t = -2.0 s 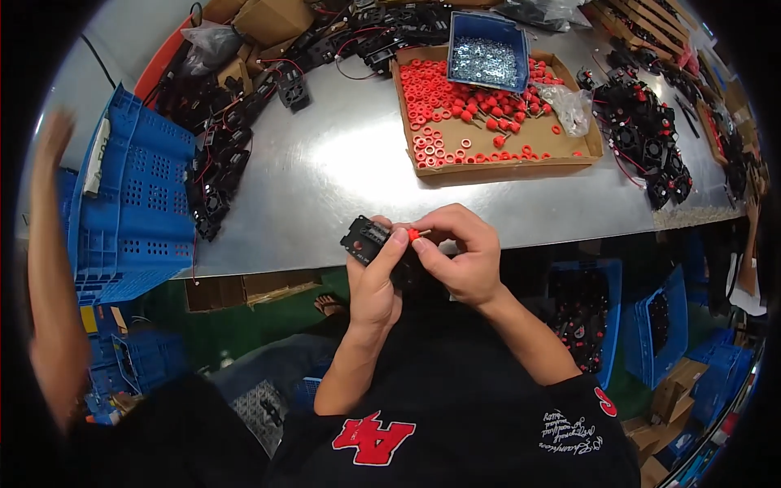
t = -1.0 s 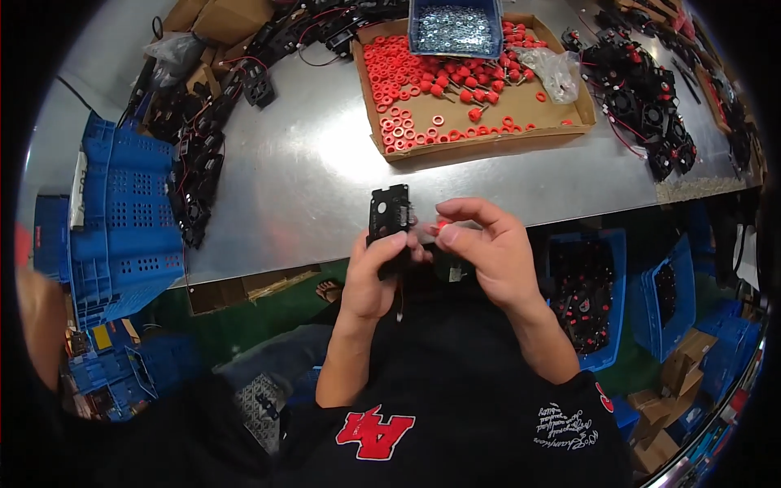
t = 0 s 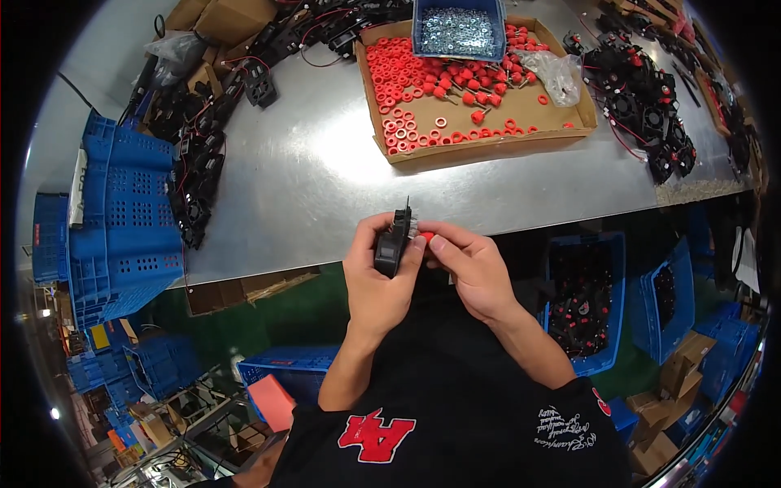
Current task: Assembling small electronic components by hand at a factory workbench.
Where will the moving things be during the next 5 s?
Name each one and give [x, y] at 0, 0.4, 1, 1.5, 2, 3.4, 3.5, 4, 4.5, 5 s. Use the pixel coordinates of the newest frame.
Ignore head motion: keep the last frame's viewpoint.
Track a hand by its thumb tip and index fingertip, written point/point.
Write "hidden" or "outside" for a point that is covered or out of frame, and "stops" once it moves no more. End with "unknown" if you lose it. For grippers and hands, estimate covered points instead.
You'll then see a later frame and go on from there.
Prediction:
black fan module with wire: [394, 240] [397, 234] [414, 232] [431, 201] [418, 205] [414, 201] [417, 201] [406, 201] [416, 203] [416, 204]
red binding post: [426, 238] [434, 229] [423, 225] [438, 202] [434, 202] hidden hidden hidden hidden hidden
left hand: [420, 238]/[403, 219] [391, 233]/[415, 227] [404, 231]/[418, 233] [443, 221]/[413, 211] [433, 219]/[399, 201] [426, 218]/[388, 210] [427, 218]/[388, 209] [420, 218]/[386, 189] [422, 219]/[398, 192] [432, 219]/[400, 193]
right hand: [436, 239]/[420, 226] [443, 241]/[436, 215] [437, 237]/[432, 211] [454, 215]/[459, 162] [524, 108]/[523, 99] [448, 192]/[445, 173] [445, 205]/[437, 182] [436, 206]/[433, 194] [570, 99]/[571, 90] [562, 83]/[565, 82]

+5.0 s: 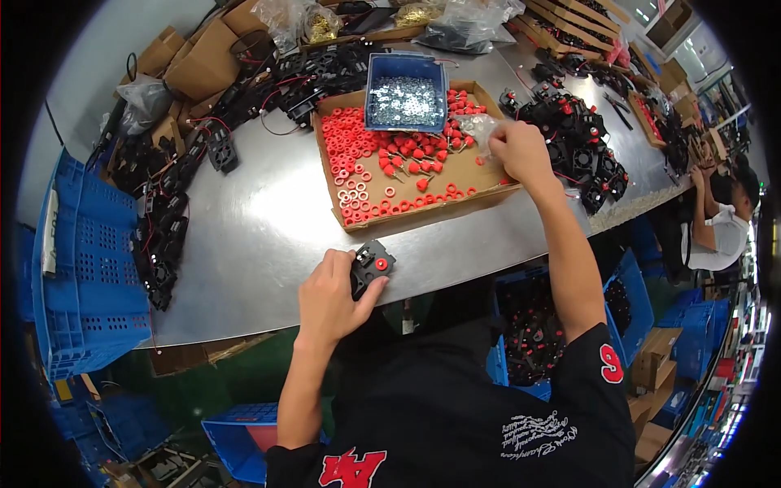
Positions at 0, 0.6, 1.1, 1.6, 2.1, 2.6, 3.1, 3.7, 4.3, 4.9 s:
right hand: [495, 139]/[499, 137] [400, 258]/[395, 252] [389, 260]/[388, 252] [416, 97]/[415, 87] [412, 99]/[417, 99] [404, 153]/[406, 152] [412, 240]/[401, 231] [419, 242]/[410, 243] [439, 94]/[427, 86] [419, 85]/[414, 85]

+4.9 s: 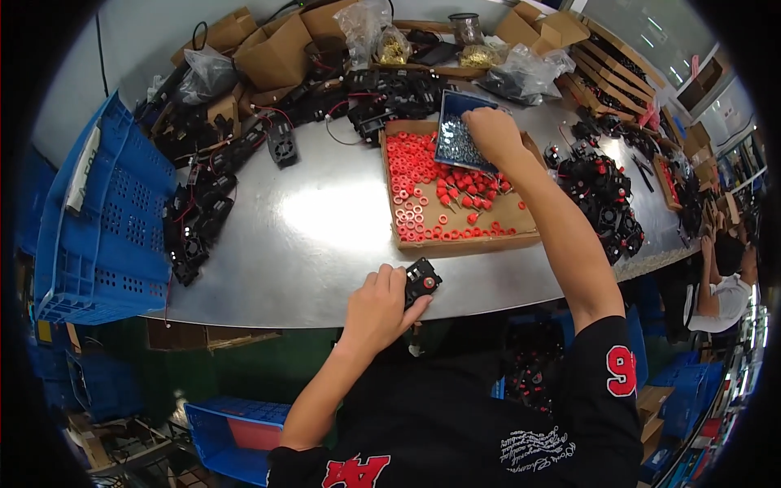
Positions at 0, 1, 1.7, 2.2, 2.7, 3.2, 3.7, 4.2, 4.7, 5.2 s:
black fan module with wire: [420, 281] [421, 281] [423, 279] [424, 277] [426, 277] [428, 277] [429, 277] [428, 278] [414, 288] [457, 317]
red binding post: hidden hidden hidden hidden hidden hidden hidden hidden [438, 282] [482, 296]
red plastic ring: [428, 283] [430, 283] [434, 280] [434, 280] [435, 280] [438, 280] [438, 279] [436, 280] [426, 277] [470, 295]
left hand: [428, 298]/[402, 272] [428, 298]/[403, 274] [432, 296]/[404, 276] [432, 295]/[404, 275] [432, 297]/[406, 276] [435, 297]/[408, 277] [435, 296]/[409, 277] [434, 297]/[407, 278] [436, 307]/[412, 279] [470, 340]/[444, 293]
right hand: [478, 126]/[473, 124] [479, 111]/[482, 103] [444, 273]/[439, 268] [444, 279]/[437, 272] [440, 283]/[448, 276] [456, 287]/[451, 279] [459, 282]/[449, 273] [467, 273]/[457, 268] [454, 303]/[450, 272] [469, 319]/[468, 281]

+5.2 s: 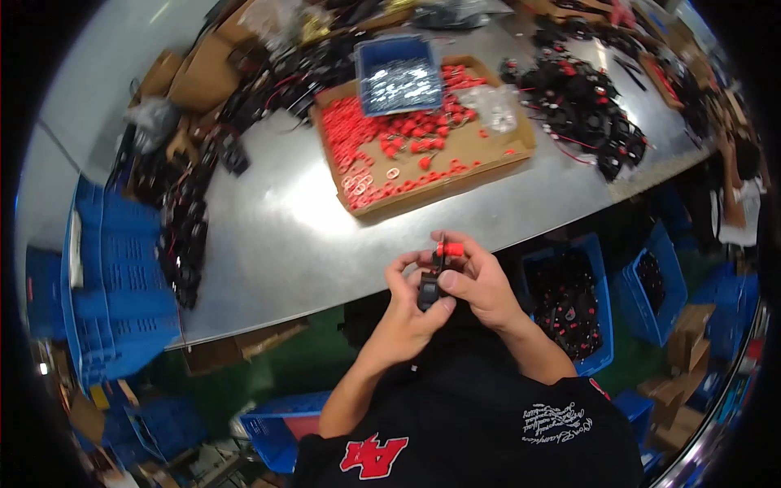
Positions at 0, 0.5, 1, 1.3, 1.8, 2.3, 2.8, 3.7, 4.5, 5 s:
black fan module with wire: [432, 277] [639, 108] hidden hidden hidden hidden hidden hidden hidden hidden
red binding post: [454, 249] [651, 102] hidden hidden hidden hidden hidden hidden hidden hidden
black fan module with wire: [233, 154] [233, 154] [233, 154] [216, 172] [371, 282] [357, 291] [367, 307] [321, 314] [341, 308] [341, 299]
red binding post: hidden hidden hidden hidden hidden hidden hidden [344, 294] [375, 294] [381, 284]
left hand: [451, 299]/[415, 254] [432, 296]/[423, 281] [268, 175]/[236, 176] [221, 173]/[222, 181] [344, 295]/[357, 286] [398, 310]/[354, 256] [372, 327]/[376, 285] [340, 301]/[337, 288] [370, 298]/[375, 289] [373, 287]/[377, 280]
right hand: [439, 278]/[437, 236] [637, 85]/[634, 95] [551, 217]/[572, 199] [483, 256]/[486, 242] [381, 275]/[376, 262] [454, 153]/[451, 142] [467, 126]/[473, 123] [366, 153]/[375, 151] [396, 276]/[389, 266] [393, 289]/[384, 269]

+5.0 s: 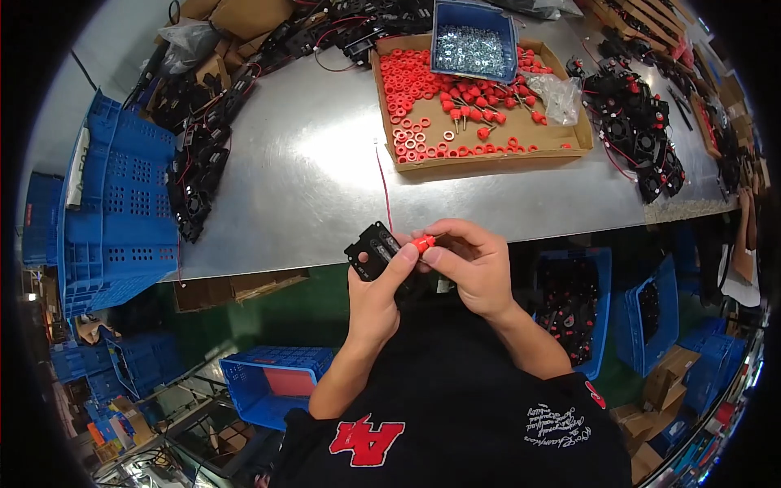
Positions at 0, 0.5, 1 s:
black fan module with wire: [375, 253] [420, 256] [423, 242]
red binding post: [420, 245] [441, 248] [442, 239]
left hand: [412, 247]/[416, 239] [432, 272]/[433, 238] [431, 257]/[430, 228]
right hand: [432, 253]/[426, 230] [452, 252]/[440, 224] [448, 249]/[451, 223]

